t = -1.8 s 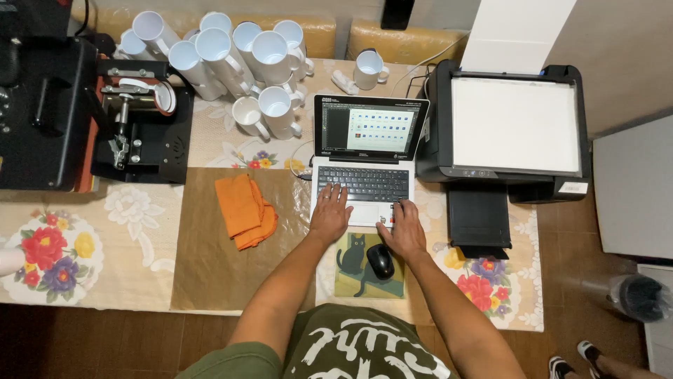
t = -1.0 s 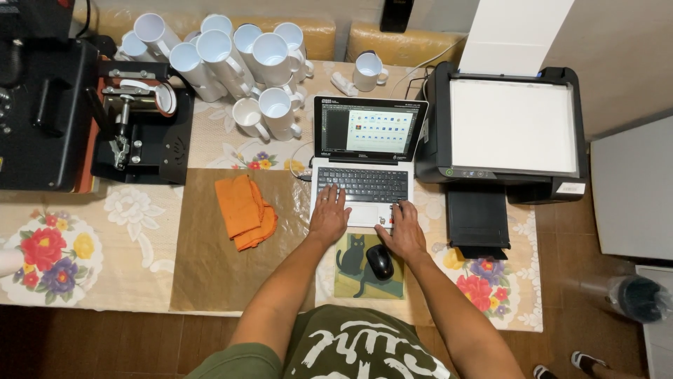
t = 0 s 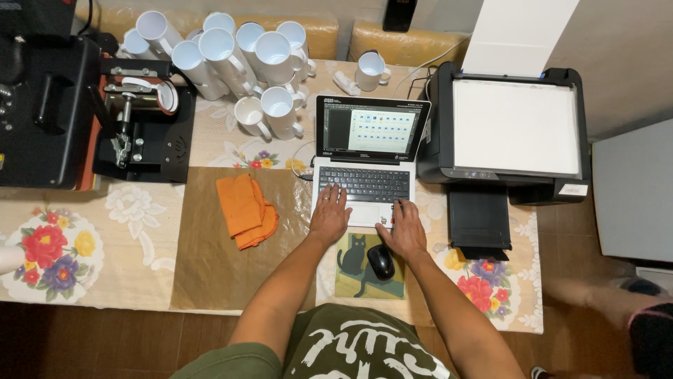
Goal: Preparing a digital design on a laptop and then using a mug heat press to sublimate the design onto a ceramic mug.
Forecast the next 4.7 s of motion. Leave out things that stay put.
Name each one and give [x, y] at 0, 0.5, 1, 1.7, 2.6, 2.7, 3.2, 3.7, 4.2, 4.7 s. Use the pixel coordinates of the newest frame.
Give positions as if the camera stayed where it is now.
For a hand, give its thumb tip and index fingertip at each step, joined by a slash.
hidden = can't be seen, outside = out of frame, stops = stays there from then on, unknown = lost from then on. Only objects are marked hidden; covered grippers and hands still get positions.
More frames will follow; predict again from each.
left hand: [351, 209]/[344, 193] [351, 210]/[344, 193] [351, 210]/[344, 193] [339, 207]/[340, 193] [334, 215]/[336, 206] stops

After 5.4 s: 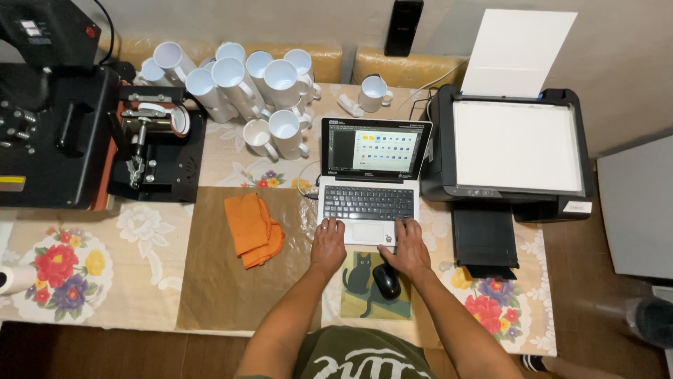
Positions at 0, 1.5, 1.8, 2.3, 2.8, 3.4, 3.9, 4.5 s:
left hand: [338, 235]/[340, 225] [358, 221]/[351, 208] stops

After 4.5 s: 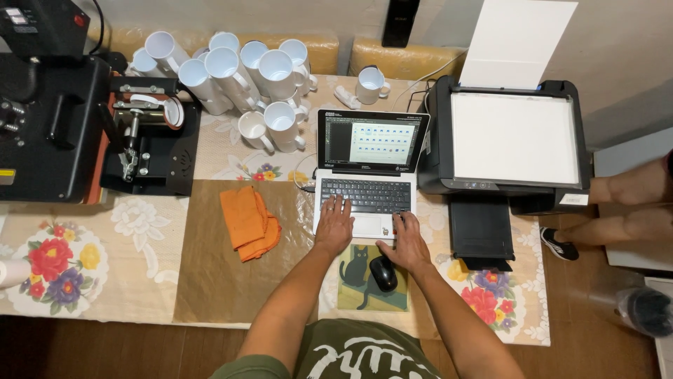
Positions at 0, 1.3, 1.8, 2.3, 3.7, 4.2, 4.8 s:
left hand: [352, 217]/[348, 202] [351, 219]/[347, 203] [352, 219]/[347, 204] [345, 229]/[340, 212] [340, 250]/[330, 228] [326, 278]/[323, 245] [324, 254]/[319, 228]
right hand: [377, 242]/[394, 214] [378, 243]/[394, 214] [378, 241]/[395, 214] [376, 228]/[397, 200] [376, 283]/[389, 258] [376, 288]/[392, 264] [373, 278]/[384, 255]

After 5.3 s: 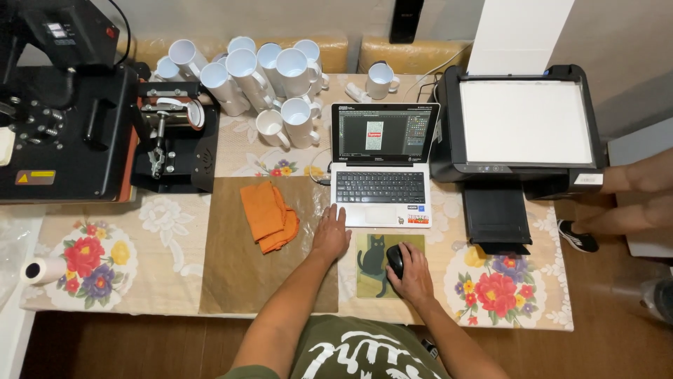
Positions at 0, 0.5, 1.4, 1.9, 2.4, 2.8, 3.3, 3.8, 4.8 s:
right hand: [388, 266]/[399, 241] [387, 265]/[399, 242] [388, 264]/[397, 241] [387, 262]/[392, 247] [388, 261]/[392, 248] [388, 261]/[392, 247] [388, 261]/[392, 248] [388, 261]/[392, 248] [383, 243]/[399, 226]

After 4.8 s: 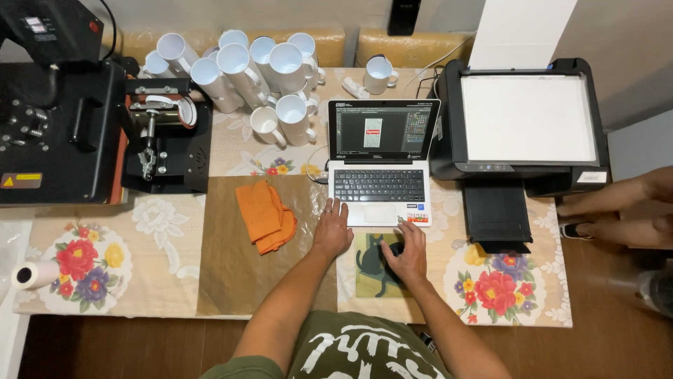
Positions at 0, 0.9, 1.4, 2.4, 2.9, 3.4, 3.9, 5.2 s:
left hand: [350, 231]/[344, 206] [355, 228]/[345, 203] [360, 215]/[348, 193] stops
right hand: [382, 242]/[398, 225] [359, 217]/[371, 197] [391, 268]/[398, 251] stops

